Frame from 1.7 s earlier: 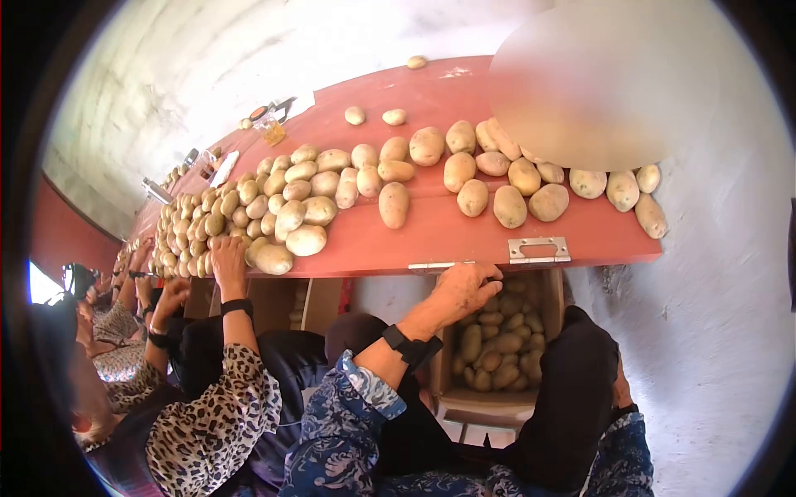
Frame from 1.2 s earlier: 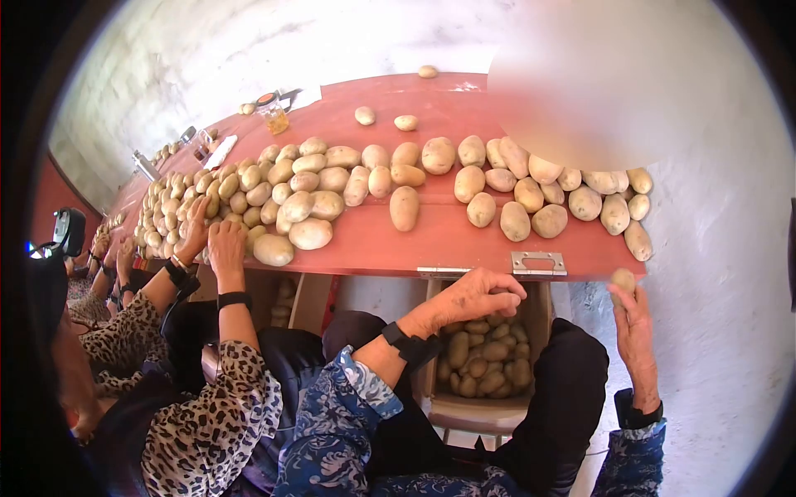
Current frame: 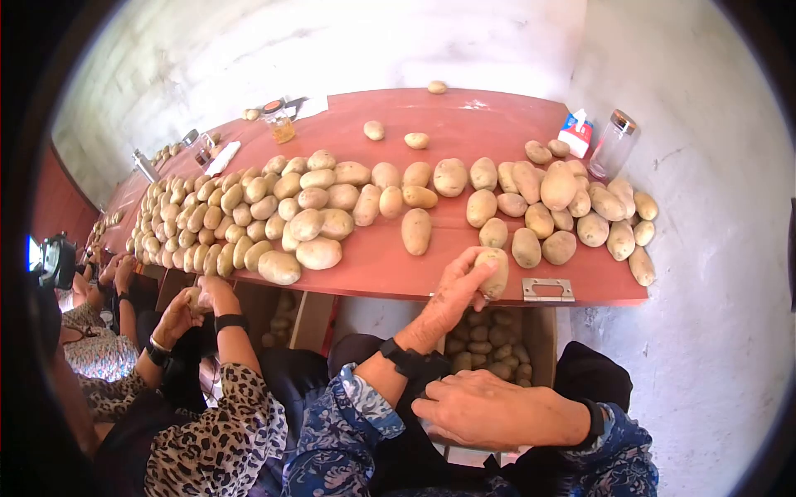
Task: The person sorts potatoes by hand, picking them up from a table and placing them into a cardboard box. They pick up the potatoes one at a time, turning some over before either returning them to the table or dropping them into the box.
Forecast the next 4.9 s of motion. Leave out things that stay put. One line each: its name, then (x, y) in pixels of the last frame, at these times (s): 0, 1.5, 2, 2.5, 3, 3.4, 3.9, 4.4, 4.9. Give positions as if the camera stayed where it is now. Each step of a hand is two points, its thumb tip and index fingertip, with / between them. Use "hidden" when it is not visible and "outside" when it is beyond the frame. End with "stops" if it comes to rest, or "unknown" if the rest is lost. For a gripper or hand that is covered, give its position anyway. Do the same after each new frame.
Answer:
small yellowish oval potato: (493, 272) (492, 215) stops
long tapered potato: (417, 231) hidden hidden hidden hidden hidden (436, 225) (423, 226) (437, 217)
left hand: (493, 259)/(500, 256) (444, 230)/(422, 201) (445, 232)/(436, 196) (455, 233)/(451, 210) (464, 215)/(455, 208) (463, 224)/(460, 201) (454, 218)/(454, 194) (431, 253)/(425, 220) (441, 239)/(439, 206)
right hand: (433, 428)/(436, 411) (458, 393)/(458, 389) (450, 389)/(448, 377) (456, 396)/(449, 381) (458, 393)/(451, 381) (458, 395)/(453, 384) (463, 395)/(456, 385) (457, 388)/(453, 385) (459, 400)/(452, 386)

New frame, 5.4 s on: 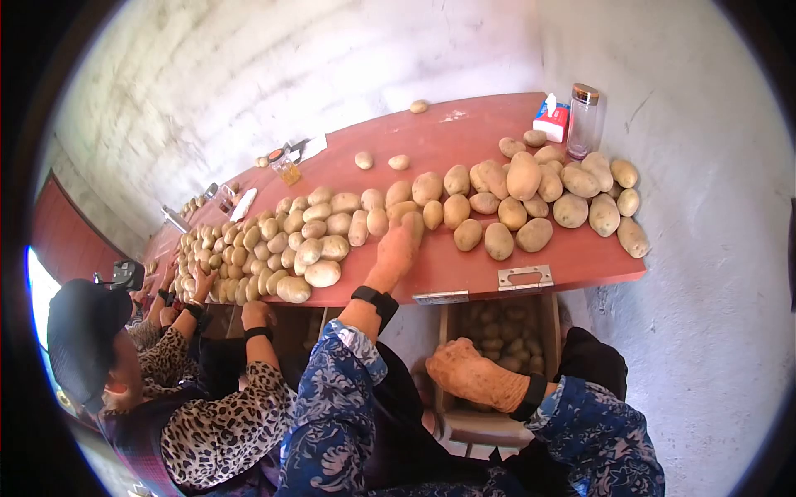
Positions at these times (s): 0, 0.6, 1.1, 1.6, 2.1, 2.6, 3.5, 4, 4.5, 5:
large orange-tan potato: (524, 176) (524, 176) (524, 176) (525, 178) (412, 198) (364, 256) (356, 264) stops
left hand: (415, 246)/(411, 215) (459, 236)/(449, 207) (536, 187)/(510, 166) (537, 185)/(516, 158) (424, 206)/(404, 182) (371, 261)/(355, 235) (366, 270)/(348, 247) (367, 273)/(347, 246) (368, 285)/(340, 249) (411, 362)/(394, 335)
right hand: (443, 380)/(440, 371) (442, 383)/(438, 371) (449, 393)/(451, 389) (441, 395)/(438, 390) (453, 386)/(454, 384) (450, 384)/(449, 379) (449, 383)/(449, 382) (454, 381)/(458, 378) (469, 378)/(468, 374) (481, 375)/(479, 368)

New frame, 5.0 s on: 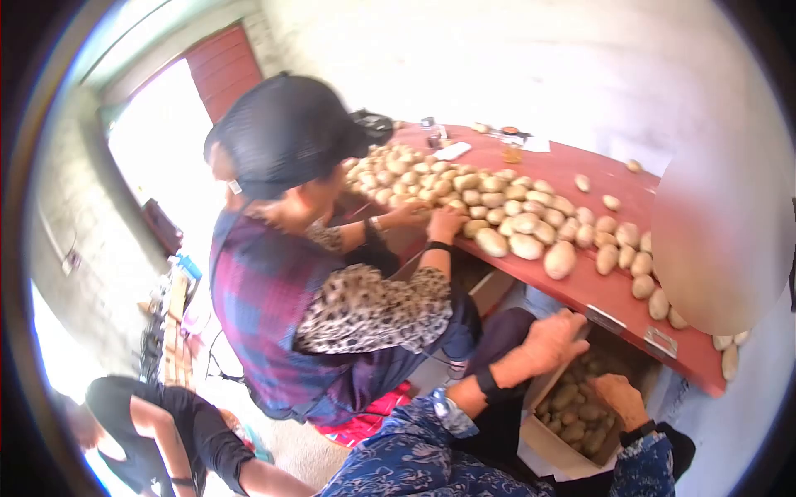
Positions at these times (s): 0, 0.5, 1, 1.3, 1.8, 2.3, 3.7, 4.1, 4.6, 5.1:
left hand: (584, 345)/(581, 320) (578, 364)/(576, 345) (566, 375)/(567, 358) (574, 360)/(582, 348) (594, 382)/(602, 376) (594, 382)/(601, 380) (654, 325)/(656, 328) (666, 322)/(669, 327) (653, 305)/(657, 307) (650, 295)/(654, 298)
right hand: (595, 394)/(595, 390) (552, 435)/(559, 419) (515, 463)/(533, 442) (527, 463)/(538, 446) (524, 469)/(535, 452) (524, 463)/(534, 443) (533, 450)/(538, 435) (541, 442)/(545, 429) (541, 437)/(544, 423) (532, 435)/(539, 422)

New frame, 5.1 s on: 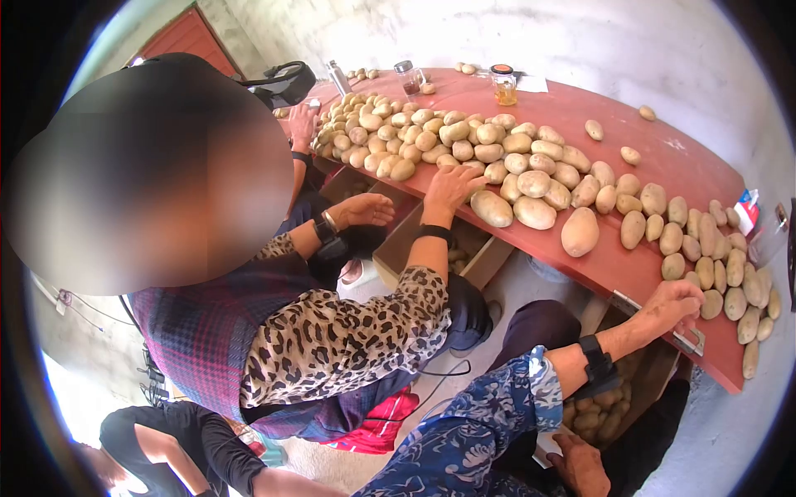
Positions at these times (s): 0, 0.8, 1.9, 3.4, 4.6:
left hand: (697, 302)/(700, 304) (699, 292)/(703, 299) (676, 270)/(682, 274) (673, 283)/(679, 287) (719, 245)/(722, 210)
right hand: (550, 458)/(557, 438) (542, 461)/(555, 439) (547, 452)/(551, 433) (719, 322)/(720, 328) (715, 323)/(715, 332)

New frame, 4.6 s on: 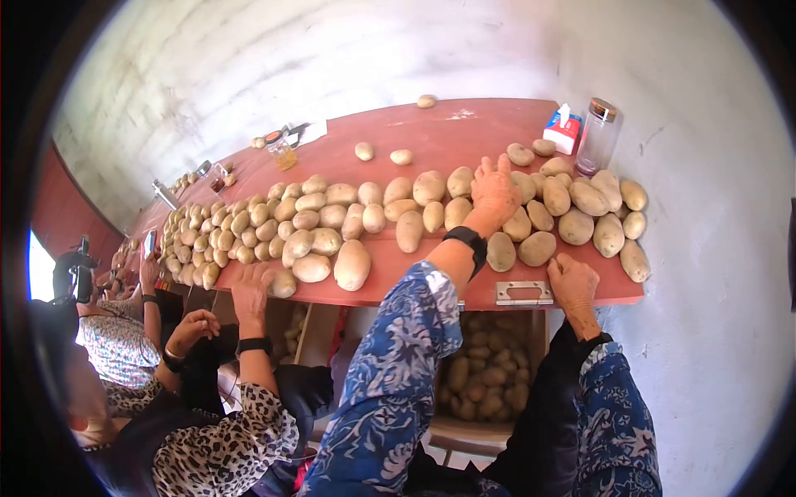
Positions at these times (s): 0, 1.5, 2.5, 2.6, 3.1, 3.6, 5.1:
long pinkish potato: (500, 181) (384, 268) (380, 271) stops
small round tan potato: (469, 241) (469, 241) (469, 241) (469, 241) (469, 241) (474, 239) (384, 228)
left hand: (515, 189)/(501, 154) (400, 268)/(392, 260) (396, 279)/(389, 256) (406, 277)/(399, 256) (469, 275)/(462, 258) (488, 254)/(492, 239) (396, 234)/(404, 223)

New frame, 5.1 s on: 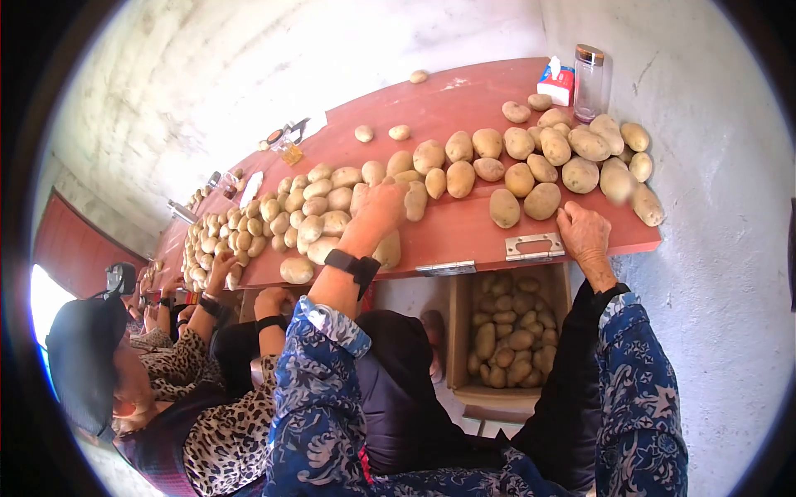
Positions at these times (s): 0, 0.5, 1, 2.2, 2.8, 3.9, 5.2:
large brownish oval potato: (588, 143) (588, 143) (588, 143) (580, 141) (586, 141) (422, 239) (417, 240)
left hand: (397, 204)/(404, 193) (422, 208)/(422, 205) (515, 226)/(521, 222) (352, 196)/(353, 186) (354, 194)/(356, 183) (343, 198)/(344, 187) (359, 195)/(359, 185)
right hand: (562, 211)/(571, 220) (561, 210)/(570, 218) (562, 209)/(571, 217) (581, 160)/(583, 140) (589, 157)/(579, 126) (423, 250)/(422, 216) (413, 262)/(430, 236)

